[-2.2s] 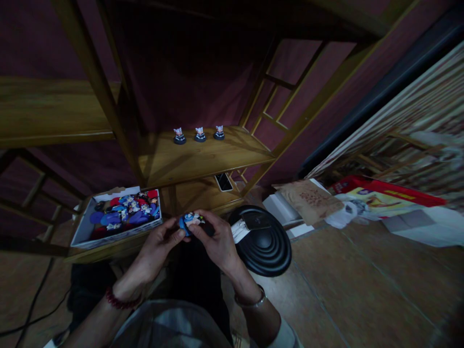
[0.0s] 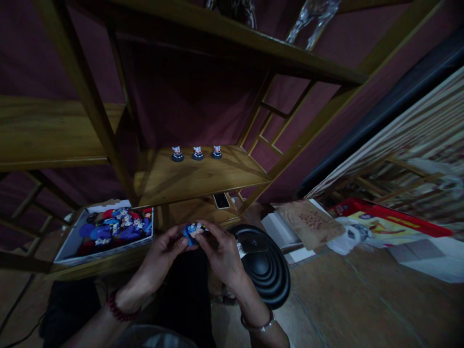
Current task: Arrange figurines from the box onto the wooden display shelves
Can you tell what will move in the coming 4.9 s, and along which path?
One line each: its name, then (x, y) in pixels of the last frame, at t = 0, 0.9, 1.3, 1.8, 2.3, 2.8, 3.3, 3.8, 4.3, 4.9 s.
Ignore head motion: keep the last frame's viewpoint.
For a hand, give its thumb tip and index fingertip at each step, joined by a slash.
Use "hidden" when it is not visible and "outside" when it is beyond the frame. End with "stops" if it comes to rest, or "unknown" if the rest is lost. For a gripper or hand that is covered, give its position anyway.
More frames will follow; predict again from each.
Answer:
small figurine with blue base: (193, 232) (204, 229) (208, 227) (218, 221) (221, 218) (222, 219) (226, 209) (231, 200) (236, 190) (239, 181)
left hand: (189, 237)/(194, 225) (199, 235)/(202, 223) (204, 233)/(206, 222) (215, 226)/(216, 213) (221, 225)/(221, 214) (223, 224)/(225, 214) (225, 214)/(223, 206) (229, 208)/(226, 198) (231, 197)/(230, 189) (233, 192)/(236, 182)
right hand: (198, 234)/(194, 222) (208, 233)/(205, 217) (211, 231)/(208, 216) (221, 224)/(218, 207) (225, 221)/(222, 201) (225, 221)/(221, 202) (228, 213)/(225, 197) (231, 203)/(229, 193) (236, 191)/(234, 184) (238, 182)/(237, 177)

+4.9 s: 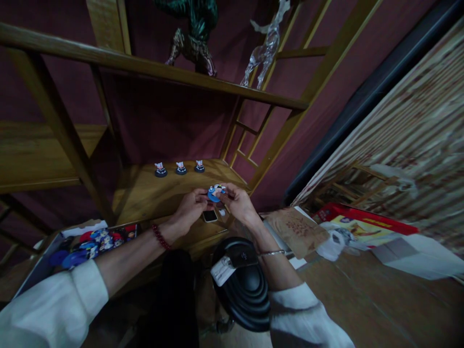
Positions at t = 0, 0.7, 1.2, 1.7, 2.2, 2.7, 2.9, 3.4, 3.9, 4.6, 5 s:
small figurine with blue base: (216, 193) (214, 197) (208, 203) (197, 208) (184, 205) (173, 207) (168, 208) (161, 208) (150, 210) (153, 211) (157, 212)
left hand: (210, 204)/(213, 194) (217, 207)/(215, 196) (211, 213)/(211, 201) (201, 216)/(203, 208) (187, 215)/(189, 204) (174, 217)/(177, 205) (168, 217)/(170, 205) (159, 217)/(161, 206) (145, 218)/(148, 207) (152, 218)/(155, 209) (157, 219)/(159, 211)
right hand: (215, 194)/(215, 189) (214, 199)/(212, 193) (207, 205)/(205, 196) (197, 210)/(193, 201) (185, 208)/(183, 193) (175, 211)/(173, 197) (169, 210)/(168, 198) (161, 210)/(160, 198) (151, 213)/(151, 200) (155, 213)/(151, 201) (157, 214)/(152, 202)

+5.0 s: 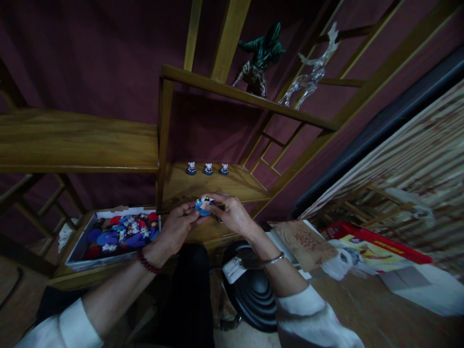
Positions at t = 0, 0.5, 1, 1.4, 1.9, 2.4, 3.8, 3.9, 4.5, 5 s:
small figurine with blue base: (204, 205) (209, 204) (220, 199) (229, 195) (242, 194) (251, 188) (249, 177) (249, 177) (246, 171) (245, 170)
left hand: (204, 210)/(204, 204) (211, 210)/(209, 203) (220, 207)/(220, 200) (230, 202)/(232, 196) (241, 200)/(244, 194) (244, 195)/(250, 188) (244, 184)/(247, 182) (244, 183)/(246, 181) (245, 180)/(247, 177) (246, 179)/(247, 175)
right hand: (204, 206)/(199, 196) (210, 206)/(205, 195) (219, 209)/(220, 193) (229, 205)/(228, 189) (242, 197)/(237, 193) (251, 189)/(246, 186) (248, 179)/(245, 175) (247, 178)/(244, 174) (243, 172)/(241, 169) (243, 171)/(241, 168)

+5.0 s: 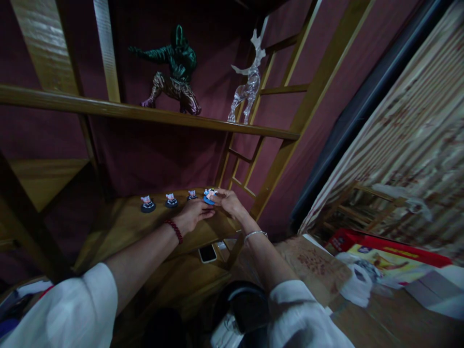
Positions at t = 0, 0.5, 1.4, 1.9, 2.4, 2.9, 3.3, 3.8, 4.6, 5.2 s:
left hand: (212, 208)/(212, 203) (212, 209)/(212, 203) (214, 214)/(215, 204) (215, 212)/(216, 209) (216, 213)/(219, 216) (213, 214)/(216, 211) stops
right hand: (207, 198)/(208, 194) (205, 197)/(206, 193) (206, 195)/(206, 190) (208, 195)/(207, 191) (209, 195)/(208, 191) (209, 196)/(209, 195) (209, 195)/(208, 195) (209, 197)/(208, 194) (209, 201)/(208, 192) (212, 202)/(216, 188)

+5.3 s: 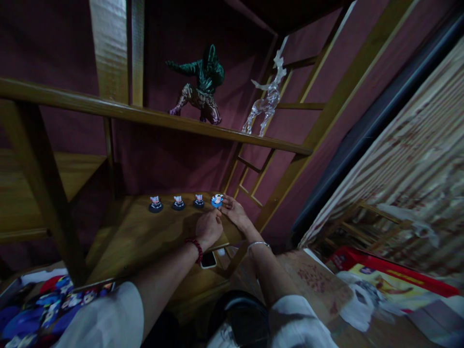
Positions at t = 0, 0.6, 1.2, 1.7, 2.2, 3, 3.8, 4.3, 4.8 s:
left hand: (217, 219)/(222, 217) (219, 226)/(222, 219) (221, 227)/(222, 220) (221, 227)/(221, 220) (217, 230)/(223, 226) (204, 261)/(213, 259) (178, 288)/(193, 281) (159, 306)/(178, 290) (137, 321)/(152, 314)
right hand: (219, 208)/(223, 195) (218, 209)/(221, 199) (218, 207)/(220, 197) (218, 208)/(221, 197) (223, 213)/(222, 207) (211, 239)/(204, 237) (190, 265)/(182, 260) (175, 285)/(166, 277) (148, 314)/(141, 298)

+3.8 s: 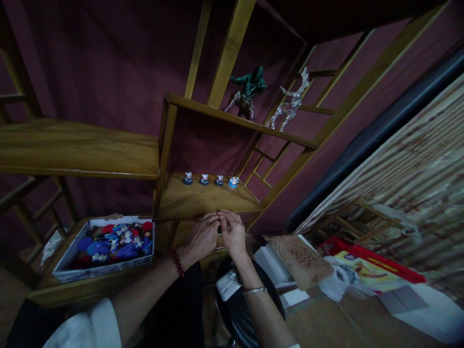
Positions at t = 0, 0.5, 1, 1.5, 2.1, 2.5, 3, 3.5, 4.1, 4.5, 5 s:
left hand: (216, 228)/(224, 227) (204, 237)/(215, 231) (187, 246)/(194, 246) (167, 256)/(173, 258) (139, 261)/(147, 257) (130, 258)/(135, 254) (123, 255)/(119, 258) (115, 258)/(118, 258) (113, 249)/(115, 247) (119, 246)/(123, 240) (120, 246)/(125, 236)
right hand: (223, 217)/(216, 215) (215, 226)/(207, 222) (195, 242)/(188, 235) (175, 255)/(168, 245) (148, 258)/(140, 253) (139, 257)/(133, 245) (128, 256)/(127, 253) (120, 259)/(125, 253) (119, 256)/(125, 258) (118, 254)/(124, 259) (123, 249)/(126, 254)

